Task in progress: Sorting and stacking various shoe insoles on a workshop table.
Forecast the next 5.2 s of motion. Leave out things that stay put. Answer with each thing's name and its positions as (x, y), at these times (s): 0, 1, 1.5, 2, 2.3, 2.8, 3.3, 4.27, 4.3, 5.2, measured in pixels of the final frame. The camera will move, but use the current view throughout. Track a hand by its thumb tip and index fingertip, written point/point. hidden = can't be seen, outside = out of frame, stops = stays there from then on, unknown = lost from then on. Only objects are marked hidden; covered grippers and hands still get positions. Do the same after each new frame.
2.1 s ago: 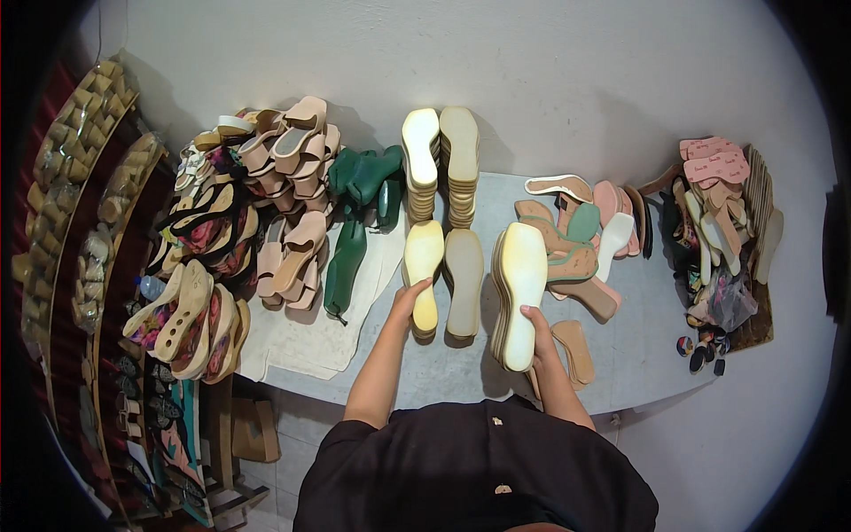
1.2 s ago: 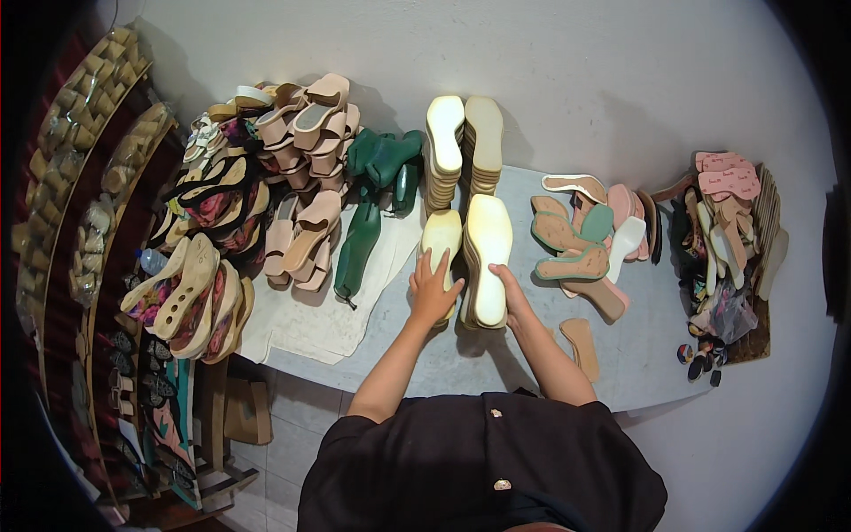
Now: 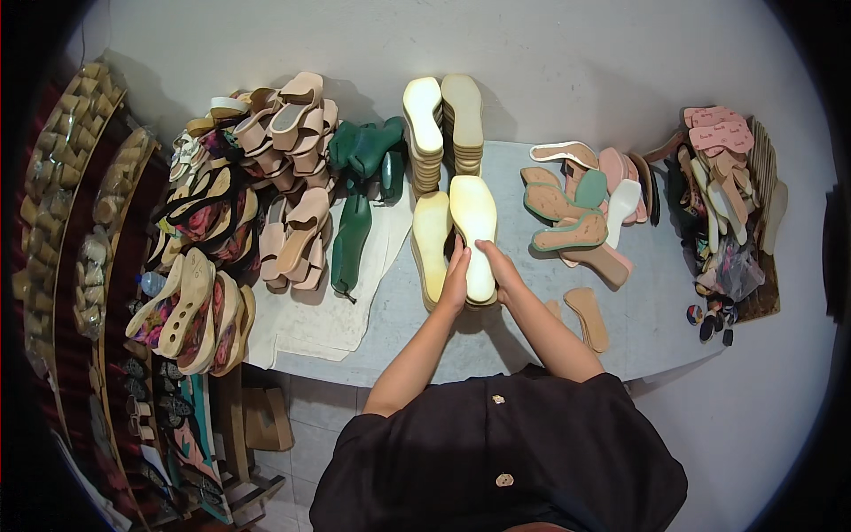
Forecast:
cream insole: hidden hidden hidden hidden hidden (730, 201) (730, 201) (694, 227) (690, 232) (702, 308)
cream insole with tan underside: hidden (732, 197) (732, 197) (732, 197) (732, 197) (732, 197) (717, 196) (712, 250) (711, 254) (698, 291)
left hand: (464, 250)/(461, 238) (453, 256)/(458, 240) (448, 293)/(443, 272) (584, 278)/(582, 261) (646, 281)/(643, 265) (712, 217)/(715, 190) (704, 183)/(712, 159) (649, 261)/(644, 256) (644, 267)/(640, 263) (634, 329)/(621, 331)
right hand: (478, 245)/(474, 258) (503, 250)/(484, 242) (565, 305)/(589, 279) (674, 305)/(680, 284) (734, 301)/(724, 279) (744, 231)/(751, 220) (713, 214)/(723, 200) (708, 286)/(722, 275) (707, 289)/(721, 278) (699, 321)/(690, 316)

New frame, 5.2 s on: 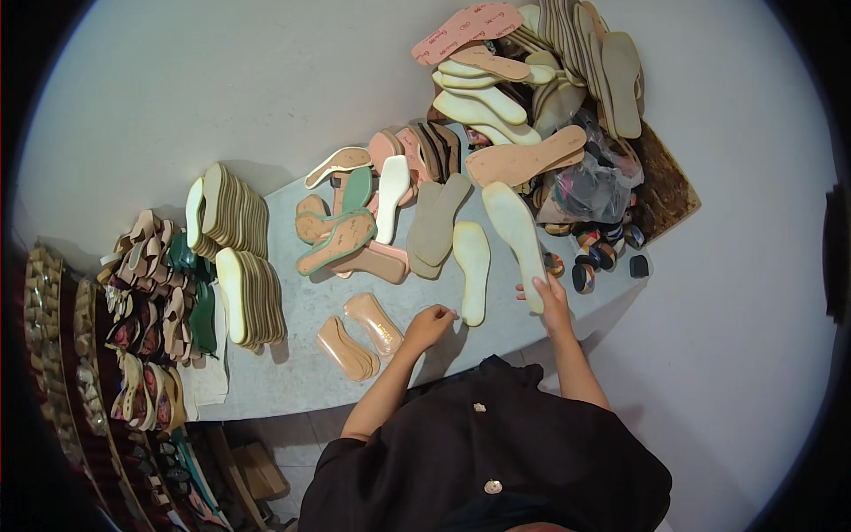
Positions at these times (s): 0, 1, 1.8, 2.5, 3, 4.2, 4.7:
cream insole with tan underside: (517, 242) (494, 273) (488, 272) stops
bunch of cream insoles: (484, 117) (484, 117) (484, 117) (484, 117) (484, 117) (561, 117) (515, 229)
left hand: (454, 313)/(449, 318) (459, 303)/(457, 285) (473, 300)/(472, 284) (477, 305)/(482, 296) (485, 305)/(495, 290) (477, 279)/(480, 260) (464, 261)/(461, 243)
right hand: (535, 278)/(525, 275) (501, 306)/(508, 303) (483, 322)/(510, 292) (481, 327)/(504, 290) (511, 249)/(525, 215) (568, 152)/(579, 134) (537, 217)/(544, 203)

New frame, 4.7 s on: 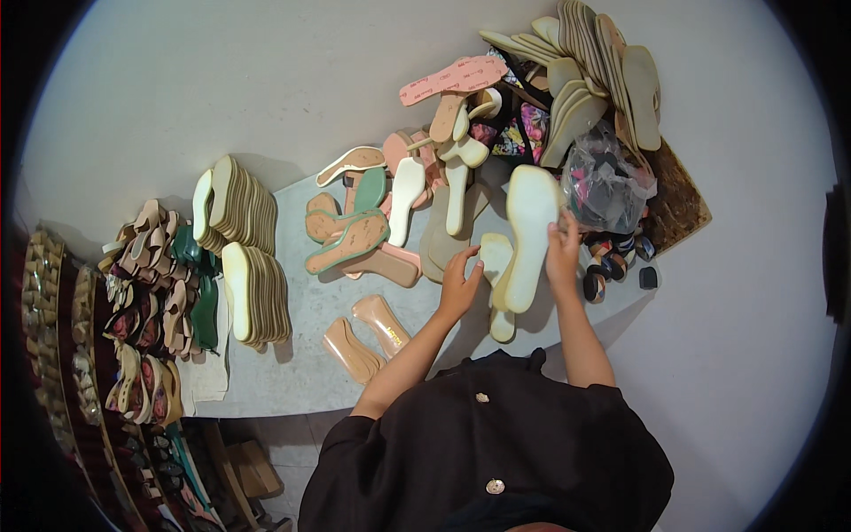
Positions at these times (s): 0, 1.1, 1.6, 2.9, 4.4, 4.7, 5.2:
bunch of cream insoles: (528, 237) (501, 285) (489, 284) (503, 298) (458, 312) (332, 330) (231, 290)
left hand: (478, 266)/(476, 248) (489, 290)/(481, 280) (482, 289)/(491, 294) (470, 307)/(460, 285) (444, 325)/(426, 296) (327, 345)/(306, 308) (206, 303)/(197, 290)
right hand: (554, 225)/(561, 212) (506, 283)/(528, 272) (486, 286)/(516, 264) (550, 293)/(560, 270) (495, 331)/(508, 305) (395, 346)/(401, 316) (263, 301)/(270, 309)

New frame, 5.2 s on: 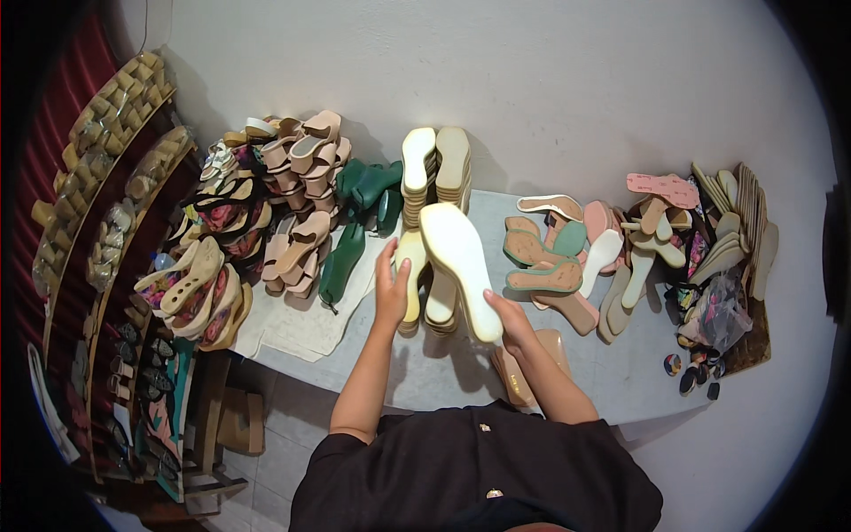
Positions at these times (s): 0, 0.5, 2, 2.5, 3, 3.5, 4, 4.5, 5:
bunch of cream insoles: (461, 266) (449, 249) stops
cream insole: (638, 275) (638, 275) (638, 275) (638, 275) (638, 275) (637, 278) (615, 296) (593, 304) (588, 300)
cream insole: (661, 249) (661, 249) (661, 249) (661, 249) (661, 249) (661, 249) (661, 249) (663, 251) (625, 294)
left hand: (408, 262)/(394, 240) (432, 234)/(426, 220) (415, 257)/(420, 244) (411, 262)/(424, 249) (400, 273)/(395, 253) (527, 304)/(522, 285) (583, 332)/(577, 317) (581, 326)/(577, 319) (577, 327)/(575, 313)
right hand: (489, 294)/(476, 303) (464, 264)/(459, 280) (472, 275)/(470, 269) (466, 277)/(461, 268) (530, 313)/(539, 304) (610, 309)/(623, 312) (602, 338)/(597, 338) (667, 261)/(664, 264) (618, 340)/(620, 329)

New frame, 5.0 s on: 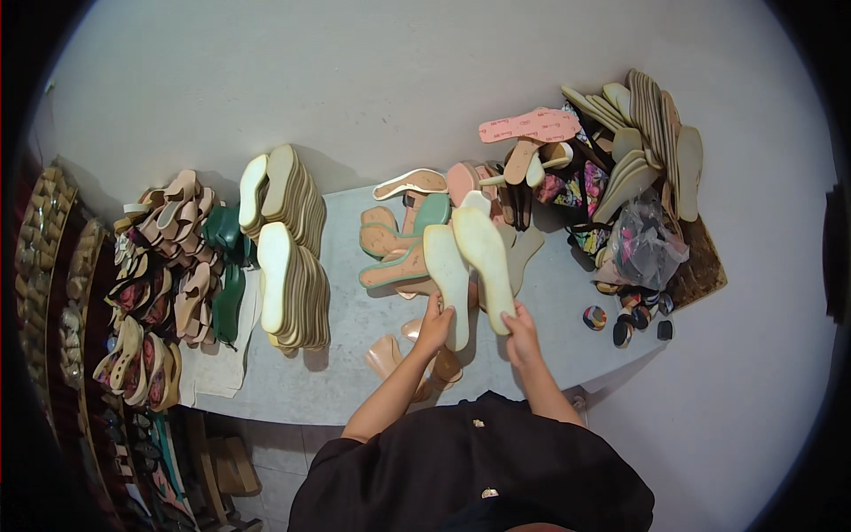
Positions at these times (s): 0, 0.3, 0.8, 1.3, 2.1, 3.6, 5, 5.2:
cream insole: (447, 281) (447, 275) (424, 265) (397, 278) (440, 279) (488, 347) hidden hidden
cream insole: (485, 263) (472, 283) (450, 280) (422, 287) (447, 283) (493, 343) hidden hidden
cream insole: (535, 170) (535, 170) (535, 170) (530, 202) (471, 286) (498, 338) (282, 270) (279, 270)
left hand: (452, 308)/(448, 293) (466, 310)/(464, 295) (456, 308)/(447, 293) (434, 313)/(424, 301) (466, 313)/(459, 303) (493, 324)/(479, 317) (280, 272)/(275, 254) (280, 272)/(277, 256)
right hand: (501, 314)/(502, 299) (480, 339)/(488, 321) (526, 204)/(529, 204) (539, 223)/(535, 225) (485, 349)/(490, 335) (501, 359)/(514, 339) (301, 258)/(318, 242) (298, 259)/(317, 239)

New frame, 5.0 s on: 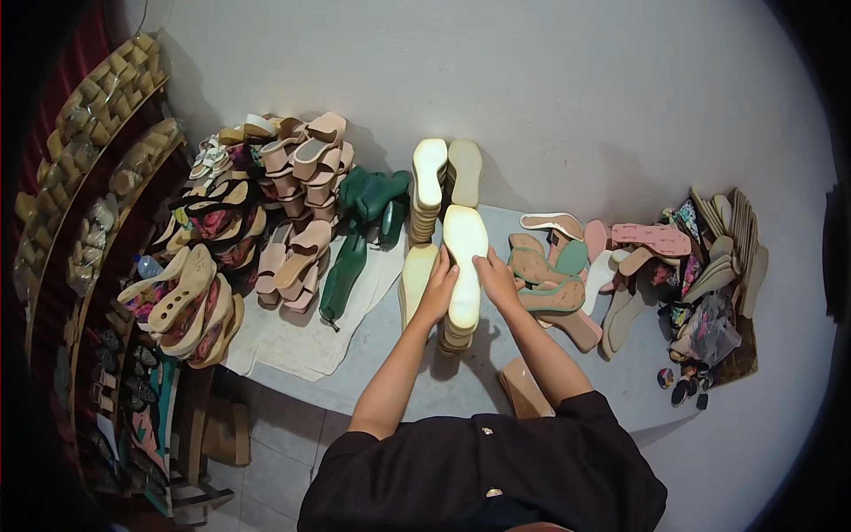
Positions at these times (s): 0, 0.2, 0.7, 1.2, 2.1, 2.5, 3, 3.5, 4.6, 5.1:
bunch of grey insoles: (621, 317) (621, 317) (621, 317) (621, 317) (621, 317) (621, 317) (621, 317) (655, 336) (609, 348) (577, 331)
left hand: (455, 267)/(444, 245) (455, 267)/(443, 248) (456, 265)/(443, 246) (458, 265)/(444, 246) (424, 272)/(416, 251) (464, 299)/(463, 281) (546, 330)/(547, 318) (584, 332)/(586, 323) (602, 385)/(599, 329) (595, 357)/(566, 324)
right hand: (474, 260)/(484, 249) (474, 260)/(489, 246) (476, 256)/(486, 240) (477, 257)/(484, 239) (507, 277)/(510, 262) (544, 322)/(547, 313) (601, 358)/(615, 337) (670, 357)/(670, 344) (622, 342)/(620, 326) (564, 380)/(572, 359)

